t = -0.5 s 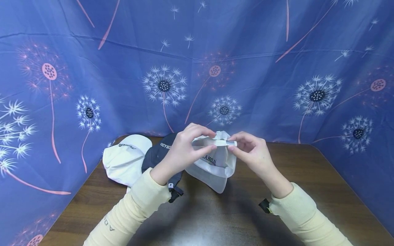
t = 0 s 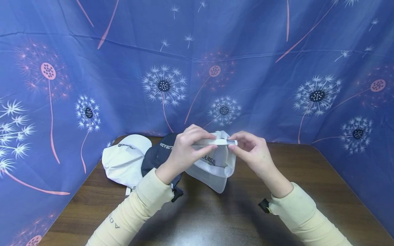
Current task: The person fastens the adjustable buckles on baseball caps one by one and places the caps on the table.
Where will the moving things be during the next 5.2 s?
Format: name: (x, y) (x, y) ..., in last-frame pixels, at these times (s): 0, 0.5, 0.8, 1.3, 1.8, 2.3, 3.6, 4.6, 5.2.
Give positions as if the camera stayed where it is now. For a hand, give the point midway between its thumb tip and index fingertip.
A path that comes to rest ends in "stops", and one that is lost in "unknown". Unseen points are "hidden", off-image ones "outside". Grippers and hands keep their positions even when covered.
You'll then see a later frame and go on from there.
white baseball cap: (213, 162) (211, 159) (211, 161) (212, 166) (211, 166) (212, 167) (216, 170) (219, 172) (209, 166)
left hand: (220, 143) (220, 141) (221, 139) (226, 139) (227, 138) (229, 139) (229, 140) (232, 144) (231, 137)
right hand: (233, 144) (234, 141) (235, 139) (237, 137) (236, 138) (235, 140) (242, 141) (239, 140) (241, 136)

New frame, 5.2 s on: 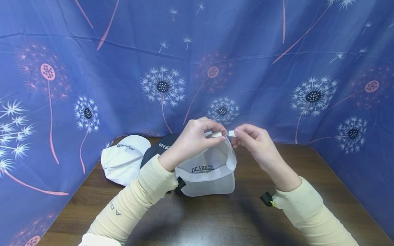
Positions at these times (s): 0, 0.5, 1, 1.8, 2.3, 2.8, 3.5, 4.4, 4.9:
white baseball cap: (207, 165) (210, 166) (209, 166) (210, 166) (209, 167) (208, 168) (212, 176) (214, 180) (217, 173)
left hand: (229, 136) (227, 137) (223, 139) (221, 140) (221, 139) (220, 138) (221, 143) (225, 147) (212, 150)
right hand: (238, 135) (237, 137) (238, 138) (242, 139) (226, 156) (221, 147) (225, 144) (229, 144) (232, 141)

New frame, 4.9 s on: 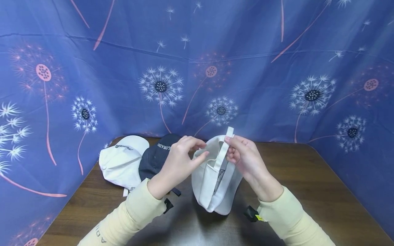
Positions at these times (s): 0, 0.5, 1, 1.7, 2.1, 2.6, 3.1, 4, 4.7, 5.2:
white baseball cap: (215, 174) (212, 167) (213, 165) (217, 163) (217, 157) (218, 153) (219, 148) (227, 156) (242, 153) (253, 152)
left hand: (210, 150) (197, 156) (199, 164) (201, 166) (199, 158) (199, 146) (202, 136) (220, 139) (231, 140) (237, 151)
right hand: (230, 141) (233, 138) (234, 135) (243, 136) (251, 138) (258, 145) (264, 144) (243, 146) (258, 147) (270, 146)

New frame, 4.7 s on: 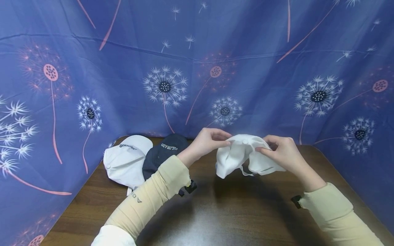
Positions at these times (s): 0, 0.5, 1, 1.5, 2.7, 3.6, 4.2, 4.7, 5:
white baseball cap: (247, 154) (257, 153) (267, 159) (270, 165) (271, 164) (268, 162) (279, 163) stops
left hand: (236, 140) (241, 152) (250, 161) (255, 166) (265, 171) (255, 165) (236, 161) (215, 160) (199, 161)
right hand: (263, 148) (275, 147) (284, 153) (291, 163) (301, 166) (285, 164) (256, 149) (233, 148) (221, 149)

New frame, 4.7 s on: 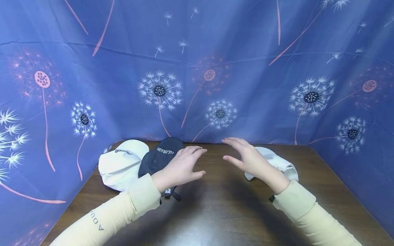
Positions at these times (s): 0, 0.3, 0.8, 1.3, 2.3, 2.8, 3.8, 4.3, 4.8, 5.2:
black baseball cap: (158, 160) (158, 160) (158, 160) (158, 160) (164, 168) (164, 167) (168, 166) (175, 165) (184, 162) (193, 163)
left hand: (210, 162) (194, 164) (158, 165) (148, 168) (152, 175) (152, 171) (161, 156) (169, 149) (179, 145) (189, 145)
right hand: (227, 150) (215, 151) (201, 154) (186, 163) (176, 176) (176, 177) (182, 162) (189, 152) (200, 150) (210, 150)

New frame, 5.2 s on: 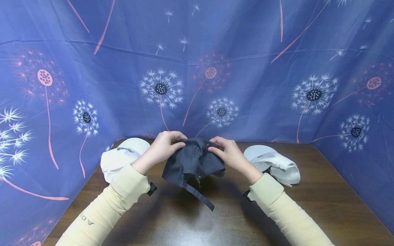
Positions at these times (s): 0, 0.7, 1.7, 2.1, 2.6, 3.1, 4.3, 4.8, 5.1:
black baseball cap: (193, 161) (203, 161) (210, 159) (212, 160) (211, 161) (211, 162) (208, 161) stops
left hand: (190, 143) (200, 140) (207, 163) (209, 163) (210, 156) (210, 147) (208, 135) stops
right hand: (211, 148) (224, 149) (225, 147) (226, 148) (224, 148) (226, 143) (223, 157) stops

